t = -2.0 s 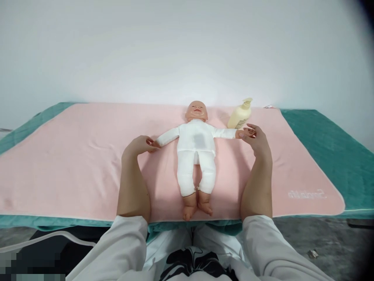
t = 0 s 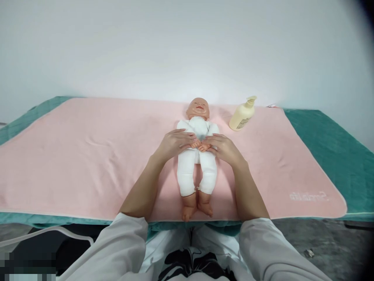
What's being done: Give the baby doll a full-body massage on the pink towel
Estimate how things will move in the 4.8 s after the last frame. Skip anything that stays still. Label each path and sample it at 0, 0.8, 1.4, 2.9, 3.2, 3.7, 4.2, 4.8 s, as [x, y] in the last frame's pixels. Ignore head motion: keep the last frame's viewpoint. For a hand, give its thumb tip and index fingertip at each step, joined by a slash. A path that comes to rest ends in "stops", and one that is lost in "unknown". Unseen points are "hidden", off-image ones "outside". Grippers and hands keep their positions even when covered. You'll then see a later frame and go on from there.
left hand: [193, 143]/[196, 142] [160, 126]/[156, 117] [150, 144]/[143, 141] [191, 142]/[194, 139] [191, 144]/[197, 143] [191, 140]/[193, 136] [159, 125]/[152, 116] [151, 145]/[150, 138]
right hand: [205, 147]/[200, 145] [233, 135]/[238, 120] [240, 152]/[239, 147] [207, 145]/[199, 144] [205, 147]/[198, 148] [211, 141]/[204, 135] [238, 141]/[240, 127] [242, 150]/[238, 145]

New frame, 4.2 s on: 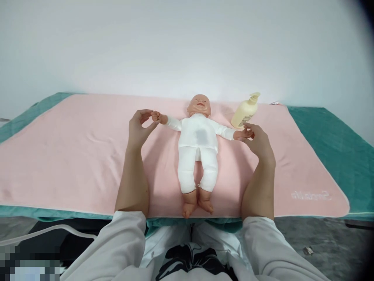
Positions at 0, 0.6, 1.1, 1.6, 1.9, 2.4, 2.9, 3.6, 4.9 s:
left hand: [159, 122]/[153, 113] [152, 142]/[151, 135] [149, 138]/[148, 131] [163, 123]/[157, 109] [186, 134]/[185, 125] [194, 143]/[199, 140] [190, 136]/[192, 130] [151, 134]/[149, 125] [161, 123]/[152, 110]
right hand: [239, 138]/[241, 124] [244, 148]/[239, 143] [244, 142]/[244, 133] [237, 129]/[249, 113] [216, 140]/[216, 130] [207, 145]/[202, 140] [212, 139]/[209, 130] [241, 140]/[245, 128] [241, 128]/[252, 114]

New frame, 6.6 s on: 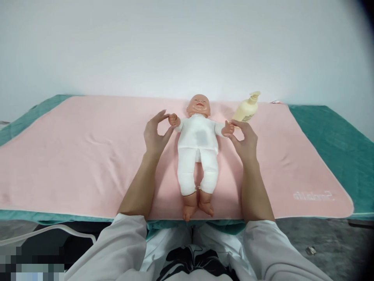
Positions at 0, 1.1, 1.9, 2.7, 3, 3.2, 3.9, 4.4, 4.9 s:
left hand: [175, 125]/[164, 111] [154, 143]/[150, 135] [156, 129]/[152, 117] [194, 144]/[196, 136] [194, 143]/[198, 138] [194, 144]/[198, 138] [163, 125]/[155, 110] [153, 138]/[147, 134] [153, 143]/[148, 140]
right hand: [227, 132]/[231, 122] [242, 150]/[244, 149] [243, 135]/[250, 123] [209, 147]/[204, 141] [207, 147]/[201, 142] [207, 147]/[201, 142] [231, 132]/[239, 119] [243, 146]/[246, 141] [242, 148]/[244, 145]

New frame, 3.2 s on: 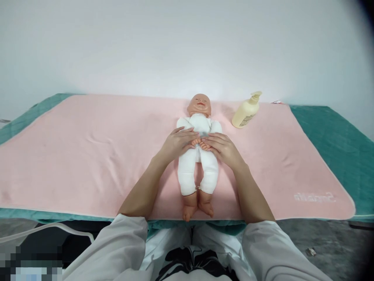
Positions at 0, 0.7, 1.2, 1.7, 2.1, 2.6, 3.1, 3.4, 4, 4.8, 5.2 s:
left hand: [194, 143]/[199, 138] [164, 124]/[155, 109] [153, 137]/[147, 133] [153, 142]/[148, 140] [152, 134]/[148, 127] [159, 120]/[149, 109] [190, 136]/[193, 132] [190, 137]/[195, 138] [182, 130]/[183, 123] [151, 139]/[149, 129] [153, 143]/[152, 138]
right hand: [207, 147]/[201, 142] [231, 132]/[240, 119] [244, 146]/[247, 141] [243, 148]/[245, 146] [244, 143]/[246, 139] [243, 129]/[259, 115] [215, 144]/[211, 137] [210, 146]/[205, 141] [221, 138]/[221, 127] [246, 146]/[247, 137] [245, 150]/[247, 141]

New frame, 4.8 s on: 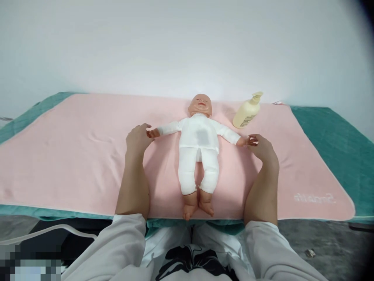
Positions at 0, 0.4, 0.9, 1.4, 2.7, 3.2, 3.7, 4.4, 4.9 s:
left hand: [152, 138]/[151, 128] [154, 143]/[153, 137] [154, 131]/[149, 118] [176, 126]/[170, 114] [192, 137]/[191, 129] [159, 117]/[152, 107] [154, 123]/[144, 117] [154, 129]/[151, 134] [155, 130]/[150, 129]
right hand: [247, 146]/[248, 137] [245, 150]/[247, 141] [248, 140]/[254, 130] [233, 134]/[235, 123] [220, 140]/[214, 133] [236, 134]/[242, 120] [246, 142]/[244, 131] [247, 148]/[244, 137] [245, 138]/[246, 139]

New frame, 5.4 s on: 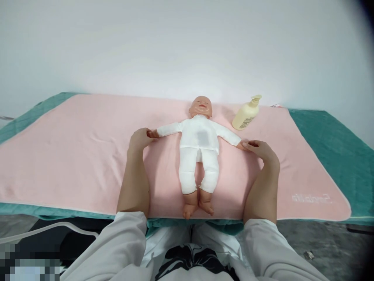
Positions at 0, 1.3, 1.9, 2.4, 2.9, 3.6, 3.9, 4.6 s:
left hand: [157, 140]/[153, 136] [157, 136]/[153, 130] [160, 109]/[154, 106] [180, 95]/[176, 97] [182, 100]/[179, 104] [183, 103]/[181, 98] [178, 118]/[175, 106] [173, 151]/[167, 153]
right hand: [243, 144]/[245, 145] [243, 138]/[248, 130] [249, 119]/[246, 114] [227, 98]/[223, 99] [220, 107]/[219, 107] [228, 100]/[226, 102] [234, 126]/[238, 117] [226, 156]/[234, 149]

